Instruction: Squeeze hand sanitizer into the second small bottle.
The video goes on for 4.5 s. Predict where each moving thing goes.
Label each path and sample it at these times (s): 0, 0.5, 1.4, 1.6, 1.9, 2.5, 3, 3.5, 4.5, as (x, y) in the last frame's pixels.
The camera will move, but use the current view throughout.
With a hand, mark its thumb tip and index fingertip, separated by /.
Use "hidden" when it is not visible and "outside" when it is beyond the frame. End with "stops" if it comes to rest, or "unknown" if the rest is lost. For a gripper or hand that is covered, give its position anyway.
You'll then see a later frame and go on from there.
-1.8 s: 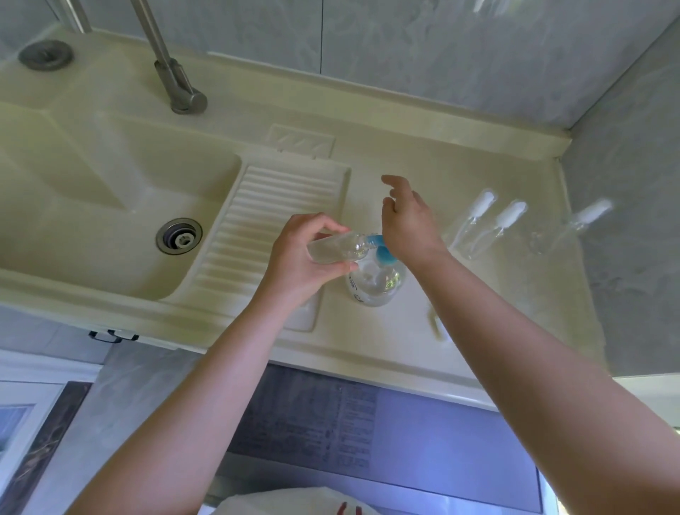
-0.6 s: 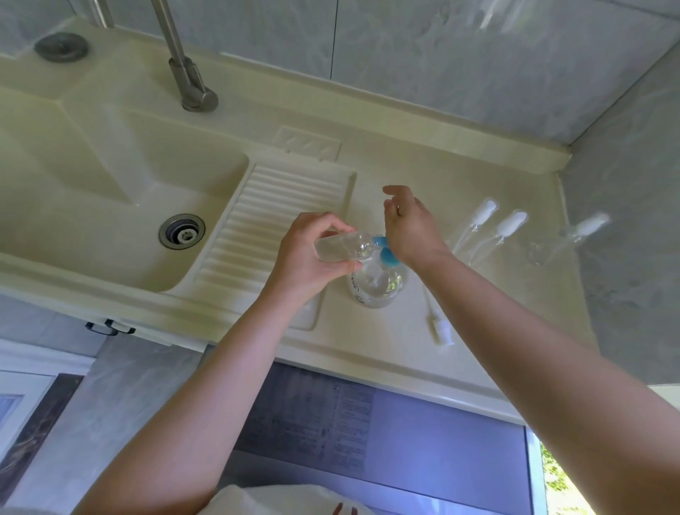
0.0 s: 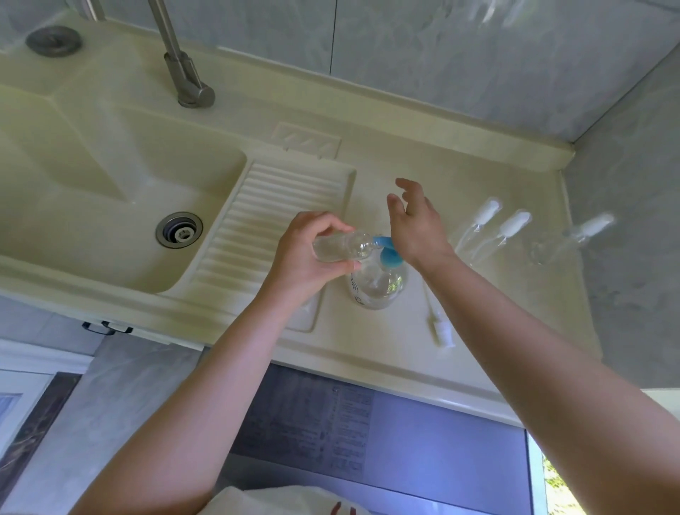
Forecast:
right hand: (396, 194)/(398, 180) (391, 194)/(392, 179) (380, 194)/(376, 176) (381, 193)/(380, 175) (390, 199)/(385, 182) (394, 194)/(396, 173) (399, 202)/(392, 182) (401, 204)/(395, 180) (397, 192)/(406, 171)

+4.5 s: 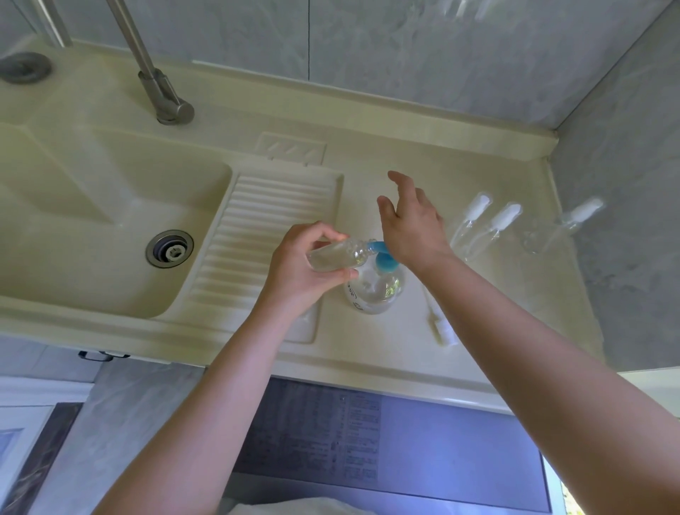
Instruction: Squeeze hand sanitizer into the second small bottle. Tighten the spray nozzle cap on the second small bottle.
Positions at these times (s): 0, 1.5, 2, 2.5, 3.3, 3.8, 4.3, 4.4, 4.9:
small clear plastic bottle: (338, 255) (361, 318) (380, 335) (377, 333) (355, 306) (337, 308) (364, 315) (370, 317) (383, 343)
white spray nozzle cap with tube: (446, 331) (446, 331) (449, 326) (451, 321) (525, 238) (532, 245) (437, 288) (430, 299) (464, 353)
left hand: (359, 273)/(344, 242) (389, 338)/(361, 310) (408, 357)/(380, 334) (402, 355)/(377, 331) (382, 323)/(353, 303) (366, 317)/(338, 296) (394, 328)/(374, 291) (396, 332)/(380, 294) (435, 355)/(412, 309)
right hand: (387, 196)/(394, 174) (483, 277)/(476, 257) (444, 324)/(454, 293) (452, 330)/(457, 303) (497, 221)/(496, 209) (517, 215)/(497, 219) (421, 288)/(413, 245) (422, 299)/(398, 260) (425, 250)/(517, 315)

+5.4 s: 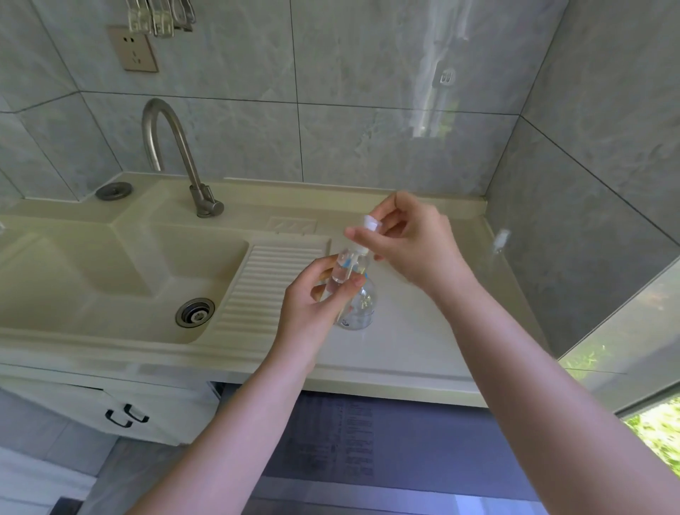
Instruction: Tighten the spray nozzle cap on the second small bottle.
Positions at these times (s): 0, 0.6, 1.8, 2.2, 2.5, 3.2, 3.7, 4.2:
small clear plastic bottle: (342, 272) (348, 273) (425, 306) (457, 317) (507, 279) (497, 277) (498, 276) hidden
white spray nozzle cap with tube: (367, 231) (363, 233) (450, 273) (483, 290) (532, 255) (511, 256) (510, 255) hidden
left hand: (359, 273)/(353, 259) (365, 273)/(358, 259) (440, 302)/(435, 278) (469, 331)/(465, 290) (452, 334)/(456, 310) (450, 334)/(459, 314) (453, 321)/(462, 304) (440, 307)/(445, 292)
right hand: (345, 227)/(367, 225) (357, 238)/(366, 195) (430, 297)/(434, 283) (461, 304)/(468, 294) (508, 268)/(521, 274) (494, 268)/(508, 266) (493, 268)/(507, 265) (471, 252)/(503, 220)

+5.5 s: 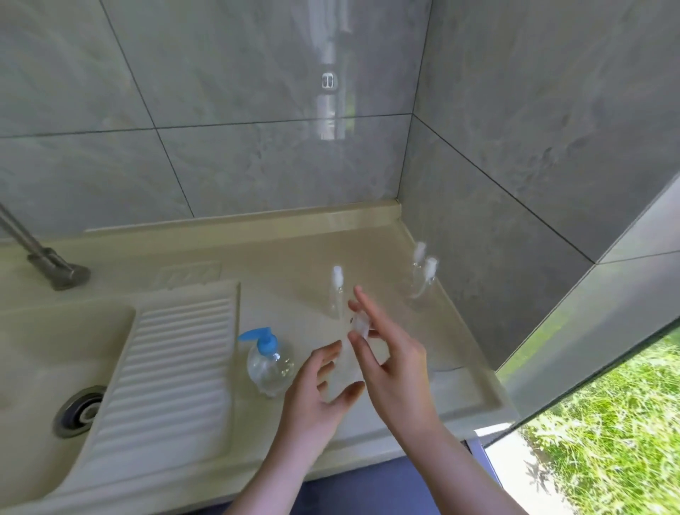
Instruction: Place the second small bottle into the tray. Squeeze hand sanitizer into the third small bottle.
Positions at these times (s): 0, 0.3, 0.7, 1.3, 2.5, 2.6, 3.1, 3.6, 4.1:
small clear plastic bottle: (346, 361) (329, 372) (303, 385) (295, 396) (266, 423) (262, 420) (241, 430) (233, 434) (226, 421)
white spray nozzle cap with tube: (360, 325) (339, 347) (322, 355) (306, 372) (296, 368) (305, 354) (371, 363) (363, 402) (361, 403)
left hand: (359, 385)/(344, 344) (338, 392)/(325, 359) (313, 415)/(296, 391) (305, 427)/(291, 403) (276, 451)/(263, 426) (272, 449)/(261, 427) (251, 453)/(238, 425) (246, 451)/(233, 425) (243, 437)/(228, 416)
right hand: (357, 335)/(359, 289) (335, 354)/(341, 300) (305, 362)/(318, 346) (294, 383)/(318, 304) (299, 370)/(302, 304) (307, 356)/(311, 296) (361, 348)/(378, 345) (359, 398)/(364, 390) (361, 398)/(363, 390)

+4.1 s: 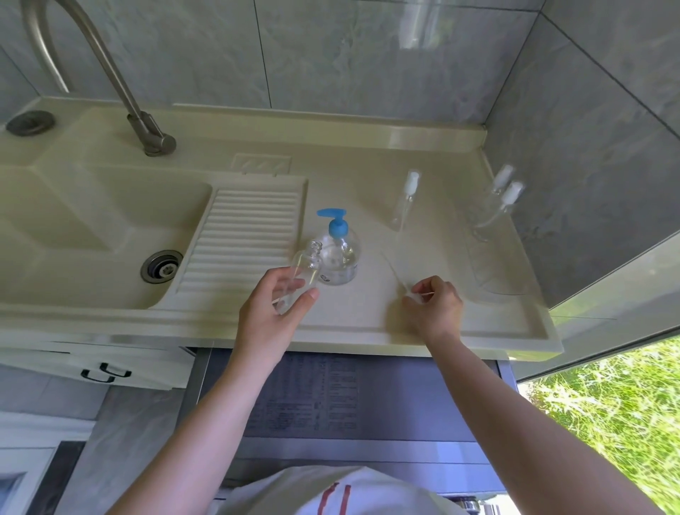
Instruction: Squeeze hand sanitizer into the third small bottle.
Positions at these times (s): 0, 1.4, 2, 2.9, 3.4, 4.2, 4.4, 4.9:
small clear plastic bottle: (299, 278) (294, 248) (296, 243) (296, 236) stops
white spray nozzle cap with tube: (415, 297) hidden (401, 280) hidden hidden hidden hidden hidden
left hand: (315, 290)/(303, 271) (305, 257)/(291, 238) (308, 253)/(298, 228) (302, 248)/(296, 220) stops
right hand: (410, 300)/(415, 293) (338, 211)/(326, 208) (340, 205)/(325, 207) (331, 195)/(314, 204) (333, 183)/(318, 187) (332, 177)/(320, 181) (338, 182)/(326, 186) (338, 179)/(328, 181)

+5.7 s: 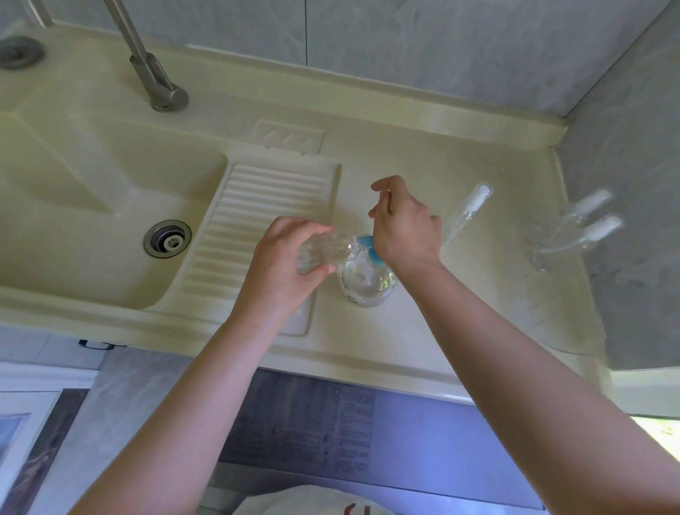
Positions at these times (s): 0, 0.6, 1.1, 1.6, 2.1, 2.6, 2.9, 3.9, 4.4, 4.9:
right hand: (392, 194)/(376, 188) (392, 195)/(383, 186) (391, 195)/(380, 188) (388, 194)/(379, 186) (390, 183)/(383, 173) (382, 186)/(378, 174) (382, 201)/(373, 186) (384, 199)/(377, 181) stops

